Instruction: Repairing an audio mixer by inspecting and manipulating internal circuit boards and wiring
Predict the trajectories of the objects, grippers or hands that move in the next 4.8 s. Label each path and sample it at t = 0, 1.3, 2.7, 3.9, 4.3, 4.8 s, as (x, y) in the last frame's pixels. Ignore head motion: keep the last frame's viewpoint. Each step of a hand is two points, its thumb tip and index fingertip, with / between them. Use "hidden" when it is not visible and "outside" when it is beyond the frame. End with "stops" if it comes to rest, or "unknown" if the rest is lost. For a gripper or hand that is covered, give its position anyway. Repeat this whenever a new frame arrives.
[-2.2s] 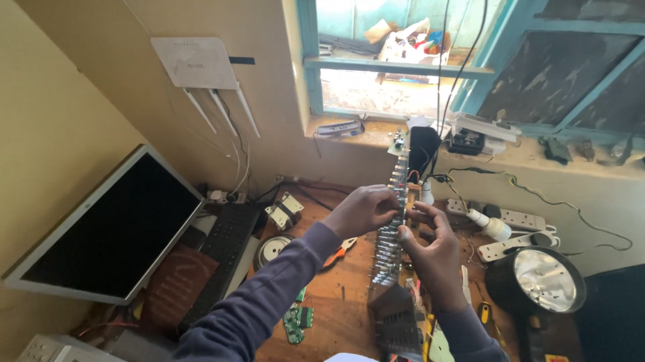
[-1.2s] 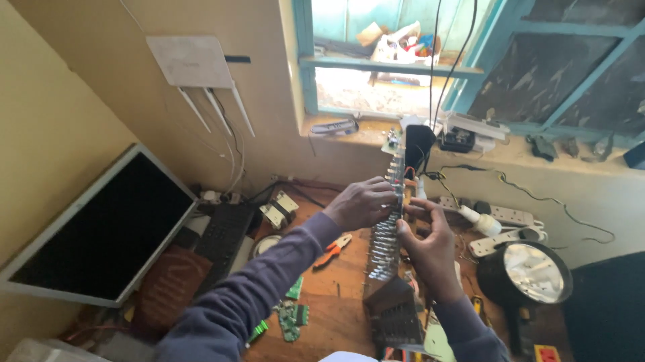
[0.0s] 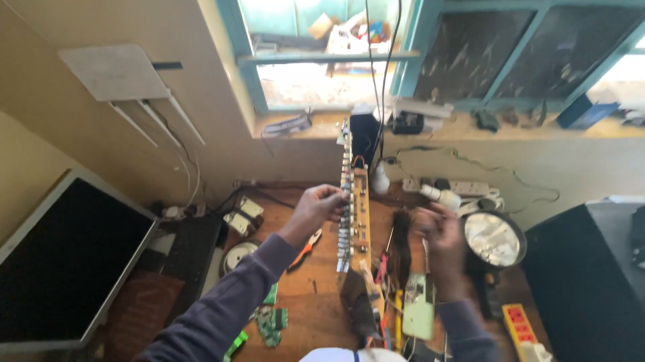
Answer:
right hand: (428, 220)/(435, 203) (425, 295)/(424, 291) (440, 291)/(431, 294) (428, 280)/(427, 278) (424, 283)/(429, 289) (362, 190)/(360, 193)

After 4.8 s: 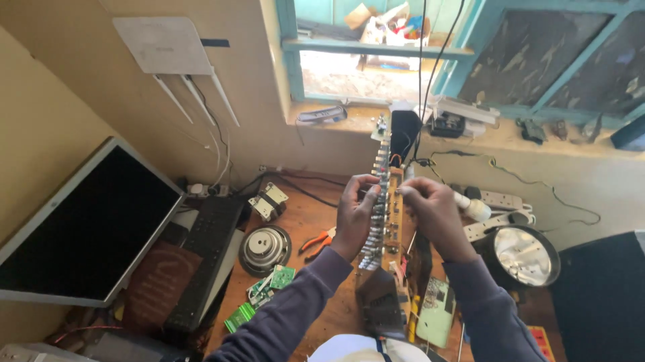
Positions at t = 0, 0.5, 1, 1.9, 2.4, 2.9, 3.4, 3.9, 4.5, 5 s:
left hand: (376, 187)/(378, 181) (374, 188)/(378, 188) (366, 185)/(367, 187) (361, 182)/(362, 184) (373, 180)/(373, 182) (375, 177)/(376, 179) (374, 179)/(375, 182) (368, 184)/(371, 186) (373, 181)/(374, 183) (377, 181)/(376, 186)
right hand: (402, 188)/(399, 190) (386, 181)/(383, 178) (374, 175)/(373, 176) (374, 180)/(378, 187) (403, 173)/(398, 160) (387, 190)/(391, 183) stops

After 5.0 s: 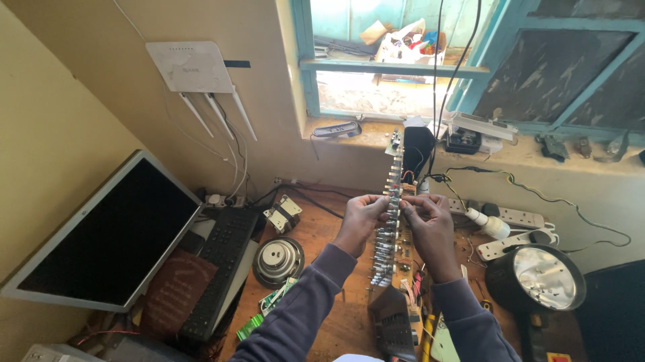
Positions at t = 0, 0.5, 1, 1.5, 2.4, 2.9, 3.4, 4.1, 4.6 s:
right hand: (400, 204)/(403, 198) (403, 202)/(406, 197) (398, 203)/(401, 198) (403, 203)/(406, 198) (406, 203)/(401, 197) (387, 221)/(402, 199) (394, 225)/(405, 198) stops

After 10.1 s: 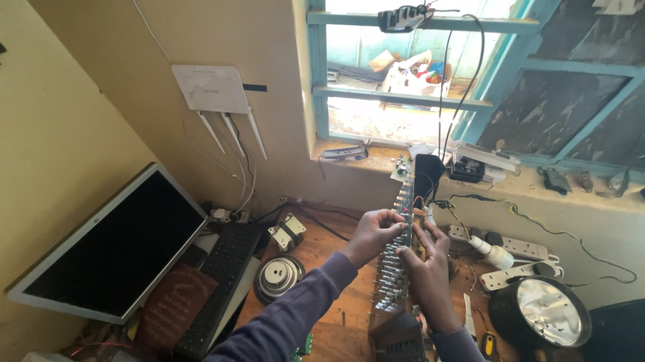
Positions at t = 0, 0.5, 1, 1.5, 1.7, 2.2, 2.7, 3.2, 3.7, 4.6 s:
left hand: (405, 226)/(403, 224) (405, 225)/(404, 225) (404, 211)/(399, 213) (404, 212)/(400, 217) (404, 216)/(400, 219) (392, 220)/(394, 211) (401, 233)/(397, 238) (387, 247)/(392, 250) (396, 256)/(390, 261) (392, 274)/(386, 276)
right hand: (400, 247)/(412, 224) (401, 248)/(413, 225) (398, 251)/(413, 217) (395, 249)/(412, 216) (395, 248)/(410, 222) (385, 267)/(405, 234) (391, 269)/(406, 234) (391, 269)/(408, 236) (391, 270)/(405, 236) (404, 267)/(404, 239)

